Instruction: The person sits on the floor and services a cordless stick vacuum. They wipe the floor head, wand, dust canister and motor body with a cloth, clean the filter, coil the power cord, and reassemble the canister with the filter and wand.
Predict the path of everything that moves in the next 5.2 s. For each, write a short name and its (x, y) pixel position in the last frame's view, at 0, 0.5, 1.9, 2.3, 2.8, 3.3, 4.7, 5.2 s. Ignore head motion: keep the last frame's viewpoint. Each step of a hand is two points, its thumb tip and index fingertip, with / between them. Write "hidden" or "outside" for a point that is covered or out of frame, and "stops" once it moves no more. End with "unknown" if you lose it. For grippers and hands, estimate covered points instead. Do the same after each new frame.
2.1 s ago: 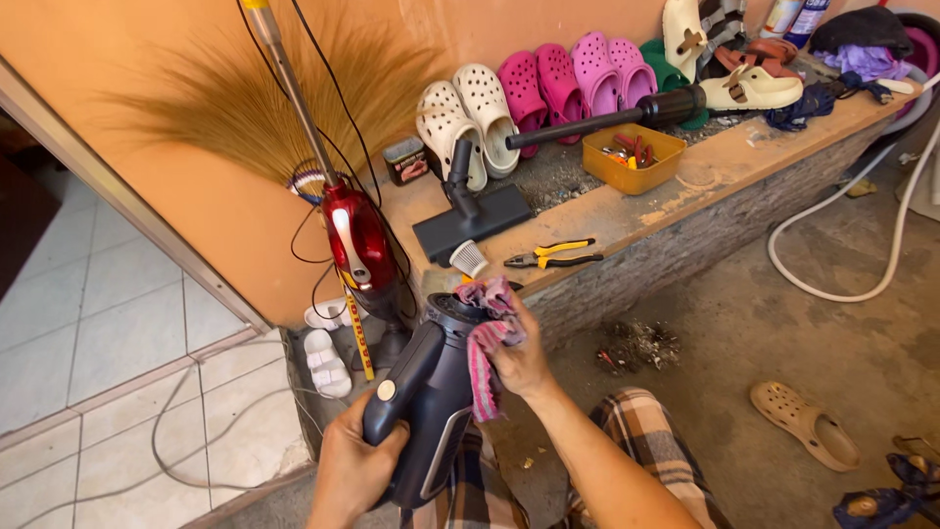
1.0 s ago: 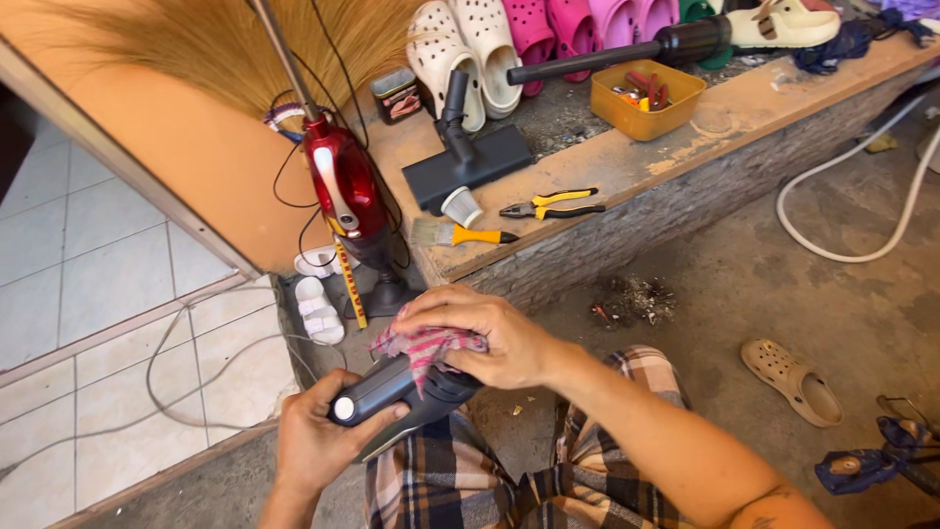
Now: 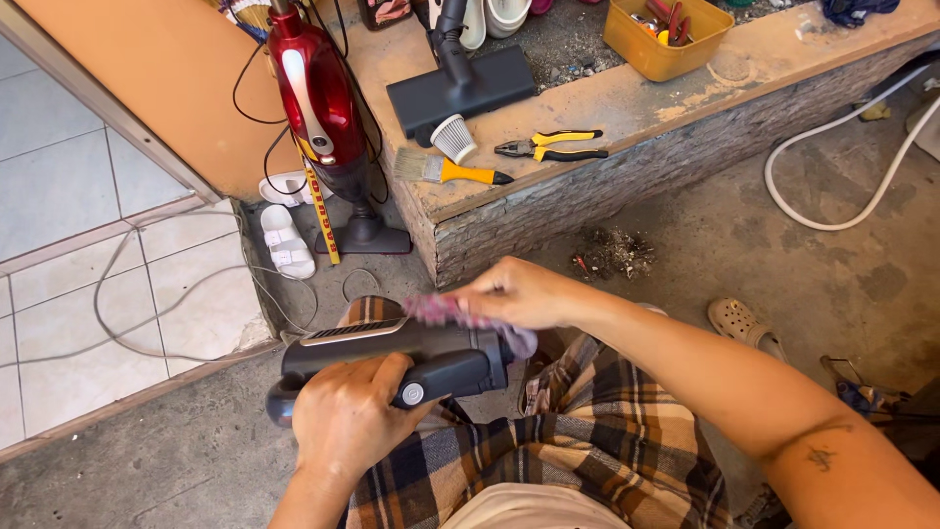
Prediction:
dark vacuum motor body with cord: (399, 361) (389, 349) (360, 313) (347, 321) (363, 331) (364, 320) (371, 325) (379, 338)
pink striped cloth: (458, 314) (433, 293) (426, 261) (417, 251) (410, 252) (434, 273) (420, 235) (437, 271)
left hand: (434, 396)/(404, 370) (411, 352)/(365, 323) (374, 227)/(363, 247) (395, 315)/(360, 245) (403, 308)/(370, 240) (404, 314)/(388, 247) (426, 323)/(402, 247) (437, 322)/(412, 237)
right hand: (465, 307)/(453, 307) (452, 285)/(430, 285) (440, 296)/(427, 258) (417, 232)/(402, 222) (411, 260)/(395, 241) (447, 291)/(435, 273) (418, 250)/(413, 225) (449, 297)/(431, 259)

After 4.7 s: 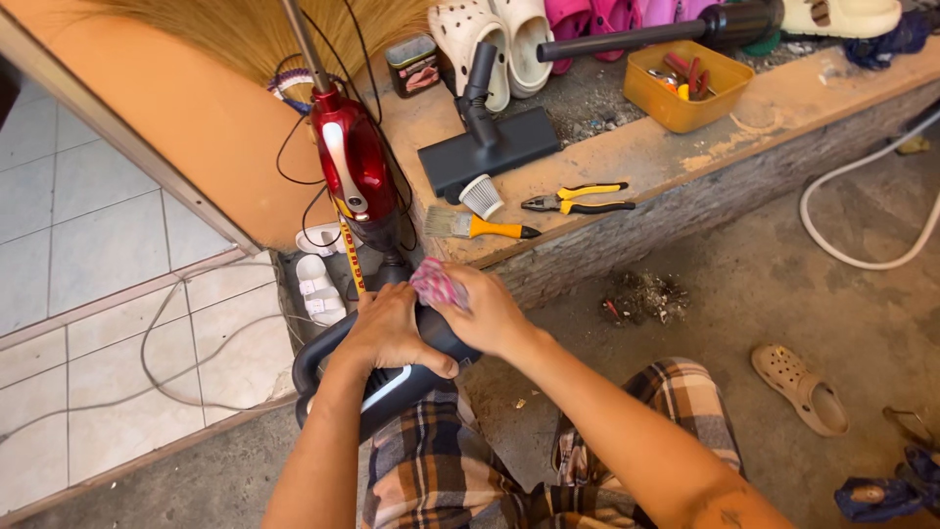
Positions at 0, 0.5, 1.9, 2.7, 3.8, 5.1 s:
dark vacuum motor body with cord: (391, 375) (399, 390) (447, 417) (449, 450) (437, 412) (438, 415)
pink striped cloth: (438, 285) (455, 321) (439, 322) (356, 318) (463, 328) (519, 336)
left hand: (446, 373)/(420, 294) (456, 373)/(430, 285) (460, 355)/(373, 321) (459, 372)/(380, 327) (470, 463)/(359, 364) (469, 479)/(405, 354)
right hand: (436, 300)/(430, 276) (468, 346)/(449, 310) (428, 389)/(405, 334) (374, 376)/(340, 343) (497, 356)/(470, 308) (543, 335)/(490, 314)

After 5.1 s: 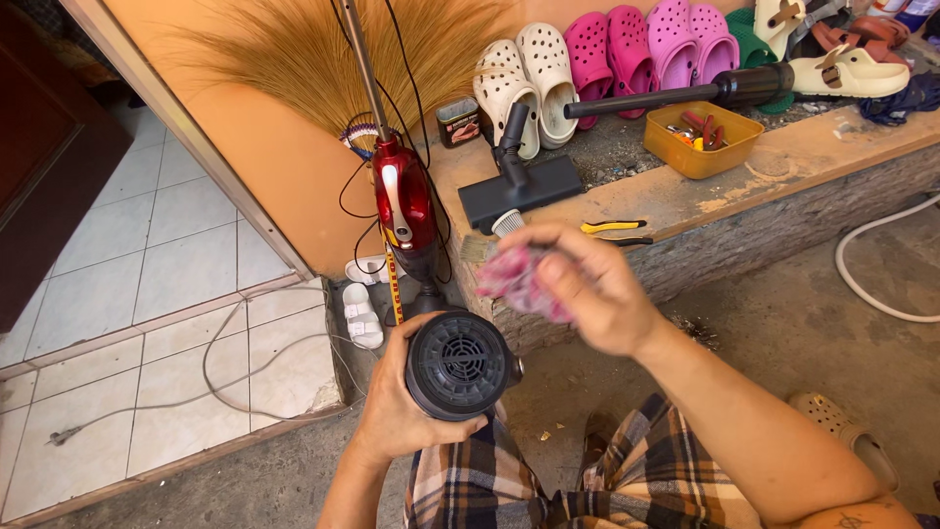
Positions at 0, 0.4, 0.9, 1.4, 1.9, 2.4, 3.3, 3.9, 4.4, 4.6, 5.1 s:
dark vacuum motor body with cord: (460, 367) (456, 357) (450, 327) (428, 342) (435, 347) (487, 349) (494, 302) (488, 362) (470, 363) (466, 364) (483, 367)
pink striped cloth: (521, 281) (477, 309) (464, 348) (467, 271) (480, 276) (430, 270) (548, 277) (560, 295) (550, 302) (498, 285) (508, 288)
left hand: (481, 420)/(439, 318) (482, 399)/(433, 301) (488, 370)/(430, 290) (455, 336)/(409, 281) (457, 333)/(402, 279) (520, 347)/(433, 272) (531, 321)/(454, 267) (502, 282)/(515, 282) (440, 278)/(433, 306) (427, 284)/(426, 314) (429, 295)/(436, 322)
right hand: (538, 278)/(503, 266) (475, 323)/(474, 304) (458, 375)/(464, 353) (466, 288)/(469, 262) (461, 297)/(461, 274) (433, 278)/(445, 273) (513, 302)/(539, 256) (528, 332)/(539, 270) (544, 301)/(536, 277) (481, 308)/(478, 291) (495, 298)/(502, 274)

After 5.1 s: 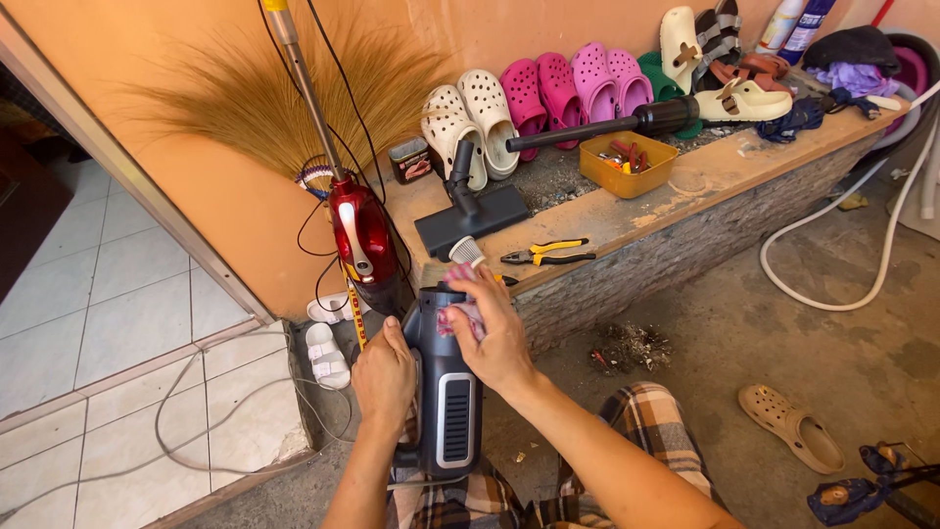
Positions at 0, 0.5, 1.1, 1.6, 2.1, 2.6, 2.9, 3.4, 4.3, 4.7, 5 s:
dark vacuum motor body with cord: (446, 382) (456, 391) (408, 368) (404, 375) (415, 380) (429, 361) (430, 355) (426, 388) (443, 414) (430, 422) (416, 410)
pink striped cloth: (461, 301) (434, 347) (422, 394) (395, 296) (405, 347) (444, 385) (432, 366) (463, 310) (471, 374) (434, 370) (408, 383)
left hand: (390, 318)/(399, 344) (391, 330)/(404, 346) (361, 330)/(381, 358) (345, 340)/(370, 367) (363, 339)/(377, 370) (390, 324)/(393, 345) (396, 315)/(395, 339) (427, 346)/(404, 331) (390, 361)/(395, 367) (392, 343)/(408, 367) (367, 338)/(388, 357)
right hand: (449, 311)/(454, 289) (433, 414)/(410, 371) (426, 423)/(403, 400) (401, 317)/(397, 287) (411, 370)/(402, 326) (435, 433)/(423, 421) (433, 410)/(430, 409) (462, 302)/(452, 291) (458, 382)/(466, 359) (439, 391)/(427, 382) (414, 405)/(413, 403)

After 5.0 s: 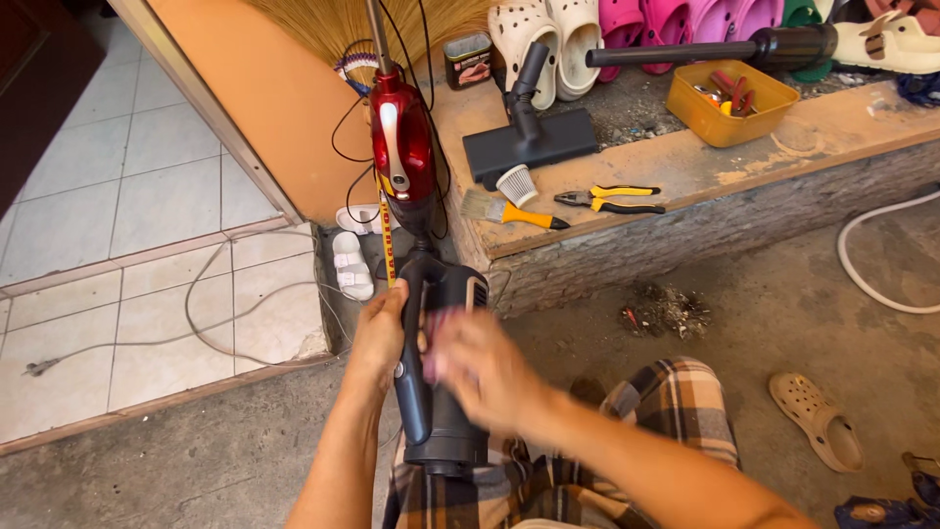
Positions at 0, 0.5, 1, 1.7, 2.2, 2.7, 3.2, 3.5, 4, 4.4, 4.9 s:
dark vacuum motor body with cord: (444, 367) (426, 342) (418, 339) (427, 362) (407, 378) (406, 376) (436, 373) (432, 378) (444, 387) (439, 373) (443, 374)
pink striped cloth: (441, 341) (419, 259) (432, 388) (420, 374) (409, 386) (409, 295) (462, 329) (458, 347) (455, 286) (430, 340) (406, 404)
left hand: (399, 279)/(419, 303) (375, 269)/(387, 289) (360, 286)/(370, 301) (373, 307)/(386, 316) (372, 351)/(405, 366) (375, 342)/(401, 347) (427, 282)/(421, 275) (423, 296)/(430, 291) (382, 289)/(471, 308) (360, 279)/(465, 289) (367, 280)/(474, 295)
right hand: (445, 367)/(444, 364) (432, 277)/(421, 267) (447, 421)/(433, 408) (444, 392)/(422, 373) (431, 406)/(410, 369) (422, 306)/(412, 287) (506, 350)/(484, 329) (470, 362)/(453, 352) (460, 259)/(445, 271) (425, 409)/(407, 393) (431, 440)/(408, 427)

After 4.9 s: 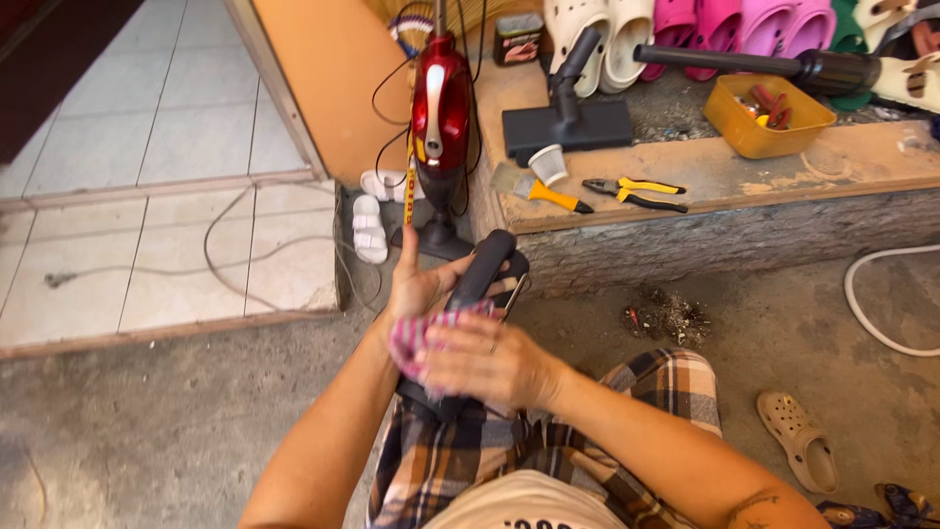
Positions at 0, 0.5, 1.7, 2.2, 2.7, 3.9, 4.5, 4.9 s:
dark vacuum motor body with cord: (458, 323) (454, 325) (437, 295) (438, 320) (485, 291) (643, 136) (633, 80) (543, 51)
pink striped cloth: (426, 341) (490, 231) (551, 238) (528, 278) (560, 302) (535, 264) (552, 262) (509, 231)
left hand: (396, 224)/(495, 253) (475, 267)/(483, 264) (433, 305)/(406, 298) (433, 323)/(407, 317) (481, 299)/(443, 270) (638, 134)/(646, 140) (625, 75)/(632, 78) (531, 37)/(544, 43)
right hand: (446, 376)/(426, 361) (505, 223)/(493, 226) (579, 248)/(559, 209) (533, 304)/(525, 287) (558, 282)/(564, 280) (564, 254)/(548, 256) (585, 249)/(563, 245) (542, 216)/(518, 213)

